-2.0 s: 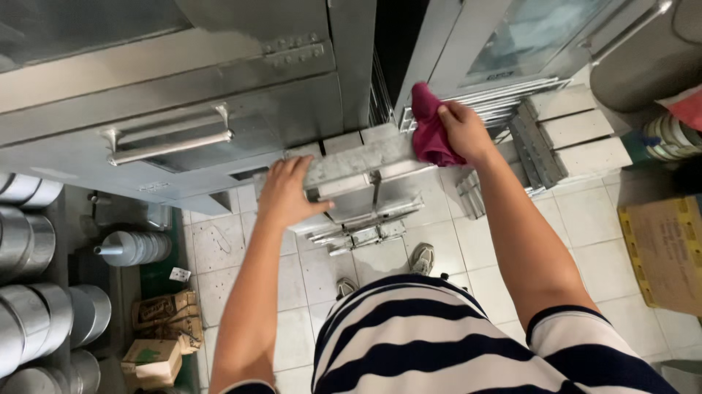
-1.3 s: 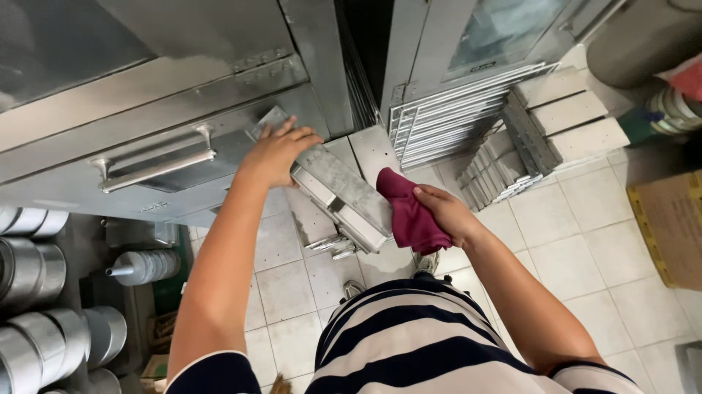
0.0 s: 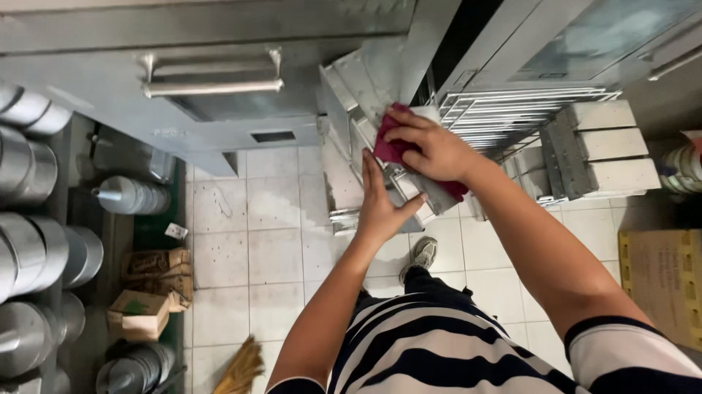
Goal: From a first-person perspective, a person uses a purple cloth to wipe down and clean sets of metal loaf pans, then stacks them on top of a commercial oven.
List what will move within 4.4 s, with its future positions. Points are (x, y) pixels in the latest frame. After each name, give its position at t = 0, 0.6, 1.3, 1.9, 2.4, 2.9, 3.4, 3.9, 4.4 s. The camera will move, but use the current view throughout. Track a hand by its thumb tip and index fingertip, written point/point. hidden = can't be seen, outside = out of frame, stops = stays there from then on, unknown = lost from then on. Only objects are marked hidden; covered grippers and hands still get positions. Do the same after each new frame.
purple cloth: (399, 144) (509, 167) (428, 141) (410, 115) (411, 121) (406, 189) (389, 181) (376, 154) (387, 147)
strapped set of metal loaf pans: (384, 140) (404, 141) (408, 129) (412, 130) (412, 131) (377, 150) (363, 151) (367, 149) (372, 151)
left hand: (426, 198)/(366, 150) (429, 204)/(383, 156) (445, 189)/(415, 167) (449, 192)/(400, 155) (448, 200)/(386, 153) (401, 210)/(343, 162) (393, 214)/(341, 167) (388, 213)/(337, 165) (393, 214)/(344, 165)
right hand: (404, 155)/(384, 135) (528, 145)/(519, 140) (437, 165)/(429, 142) (419, 139)/(408, 120) (410, 114)/(404, 99) (403, 186)/(402, 182) (391, 191)/(387, 164) (379, 146)/(374, 128) (382, 126)/(385, 123)

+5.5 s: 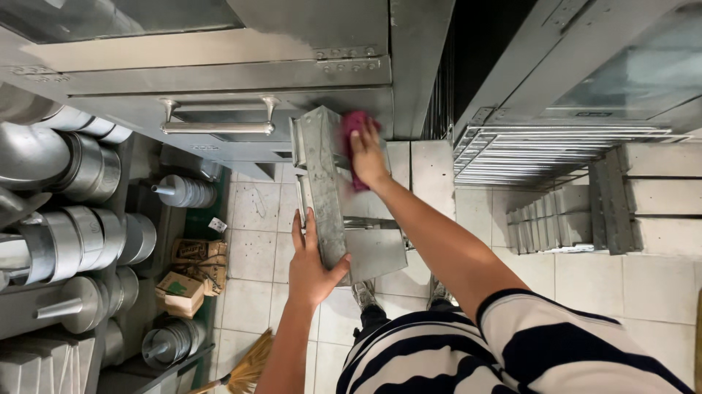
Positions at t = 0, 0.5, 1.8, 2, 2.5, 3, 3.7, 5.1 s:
purple cloth: (356, 140) (389, 179) (389, 201) (384, 226) (378, 184) (389, 199) (390, 192) (375, 128)
strapped set of metal loaf pans: (340, 199) (357, 186) (352, 188) (351, 190) (355, 193) (351, 197) (352, 192) (379, 192)
left hand: (349, 263)/(309, 209) (367, 257)/(327, 202) (387, 253)/(336, 205) (382, 249)/(336, 205) (374, 245)/(338, 206) (355, 246)/(325, 208) (356, 244)/(327, 204) (403, 254)/(361, 200)
right hand: (353, 131)/(359, 121) (390, 180)/(389, 169) (385, 186)/(388, 177) (383, 216)/(384, 191) (376, 170)/(379, 157) (388, 184)/(393, 179) (387, 180)/(392, 171) (377, 147)/(370, 125)

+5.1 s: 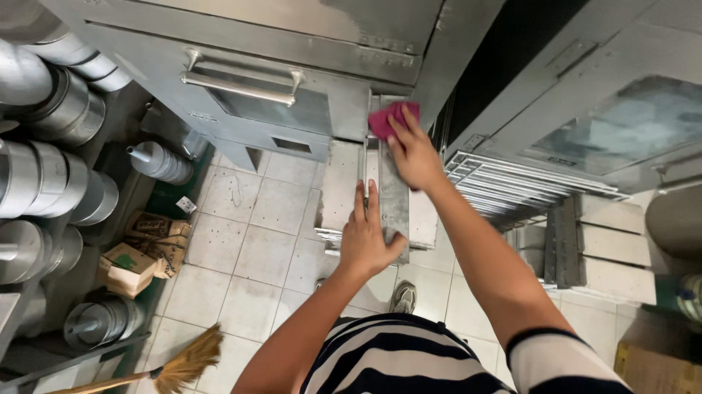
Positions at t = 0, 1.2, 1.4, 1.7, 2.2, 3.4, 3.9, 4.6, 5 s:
purple cloth: (392, 120) (421, 172) (394, 180) (394, 166) (399, 224) (412, 191) (404, 201) (393, 151) (395, 157)
strapped set of metal loaf pans: (388, 175) (399, 177) (399, 178) (397, 179) (397, 175) (395, 178) (392, 178) (372, 179) (369, 178)
left hand: (399, 237)/(371, 180) (396, 233)/(362, 191) (398, 234)/(371, 194) (398, 232)/(369, 194) (373, 212)/(367, 186) (398, 234)/(374, 186) (389, 233)/(366, 183) (358, 227)/(337, 178) (350, 224)/(332, 178)
right hand: (390, 138)/(388, 117) (422, 195)/(414, 171) (400, 209)/(387, 187) (398, 194)/(385, 178) (406, 252)/(390, 240) (410, 173)/(407, 168) (409, 184)/(407, 180) (399, 141)/(401, 140) (399, 152)/(401, 145)

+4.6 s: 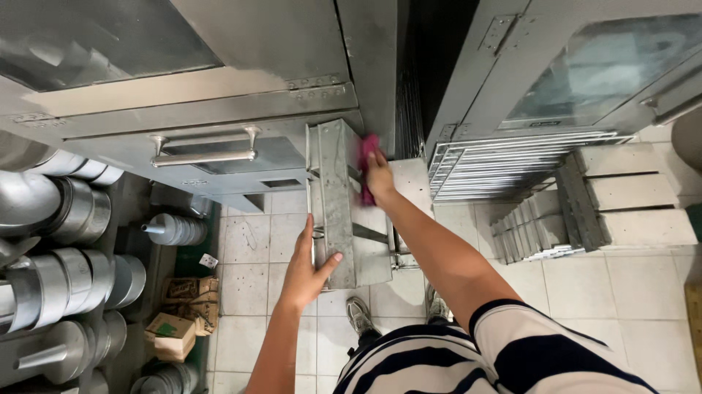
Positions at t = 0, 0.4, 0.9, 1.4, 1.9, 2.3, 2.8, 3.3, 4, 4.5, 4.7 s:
purple cloth: (369, 164) (367, 172) (350, 152) (346, 148) (377, 194) (366, 219) (358, 224) (359, 202) (348, 196) (344, 155) (360, 191)
strapped set of metal loaf pans: (342, 206) (341, 205) (339, 205) (336, 205) (338, 203) (340, 200) (344, 199) (346, 202) (348, 202) (358, 201) (362, 197)
left hand: (340, 256)/(308, 214) (334, 254)/(306, 214) (331, 254)/(302, 213) (330, 253)/(303, 212) (332, 252)/(302, 212) (336, 253)/(304, 212) (340, 252)/(308, 212) (344, 252)/(312, 214) (352, 254)/(317, 213) (377, 250)/(335, 211) (381, 253)/(335, 210)
right hand: (370, 154)/(374, 151) (369, 167)/(371, 158) (348, 153)/(349, 138) (350, 155)/(343, 135) (376, 190)/(383, 178) (363, 226)/(365, 202) (354, 222)/(360, 194) (355, 194)/(359, 172) (346, 208)/(343, 181) (342, 168)/(334, 147) (362, 212)/(354, 189)

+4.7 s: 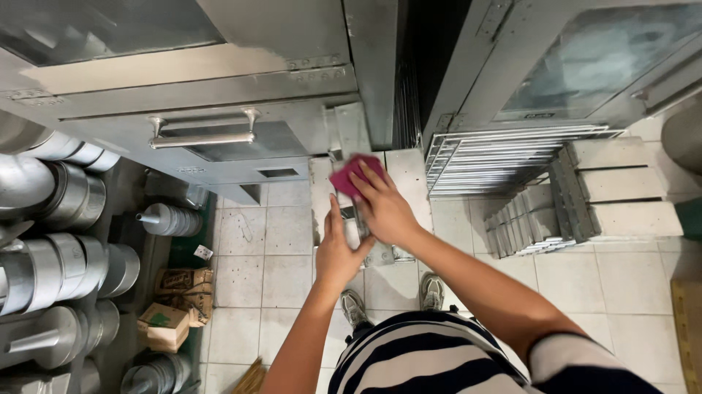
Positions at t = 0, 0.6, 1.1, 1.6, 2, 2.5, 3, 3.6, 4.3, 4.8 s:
purple cloth: (355, 177) (359, 119) (368, 174) (383, 178) (383, 195) (385, 222) (383, 228) (349, 189) (357, 181) (355, 137)
right hand: (357, 198)/(350, 175) (353, 130)/(354, 106) (364, 190)/(362, 162) (377, 161)/(380, 158) (379, 178)/(378, 172) (383, 208)/(382, 204) (379, 216)/(380, 203) (349, 212)/(338, 191) (361, 205)/(350, 183) (357, 143)/(359, 120)

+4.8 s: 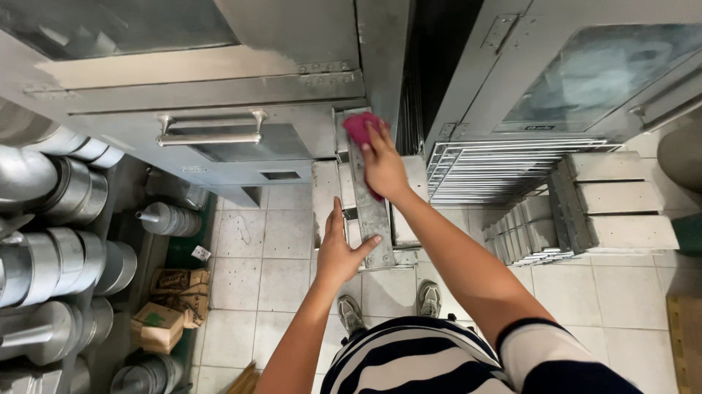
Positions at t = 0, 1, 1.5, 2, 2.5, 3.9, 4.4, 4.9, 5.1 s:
purple cloth: (363, 138) (394, 229) (385, 197) (379, 181) (380, 188) (364, 145) (377, 185) (380, 208) (366, 186)
strapped set of metal loaf pans: (365, 189) (364, 190) (363, 190) (359, 192) (355, 191) (352, 192) stops
left hand: (380, 240)/(334, 198) (381, 241)/(335, 197) (376, 241)/(331, 198) (369, 243)/(327, 199) (364, 243)/(325, 198) (357, 243)/(317, 200) stops
right hand: (364, 144)/(367, 122) (387, 217)/(390, 204) (381, 189)/(384, 174) (383, 172)/(384, 158) (379, 175)/(380, 167) (363, 134)/(364, 130) (373, 175)/(378, 179) (380, 199)/(386, 188) (366, 182)/(368, 165)

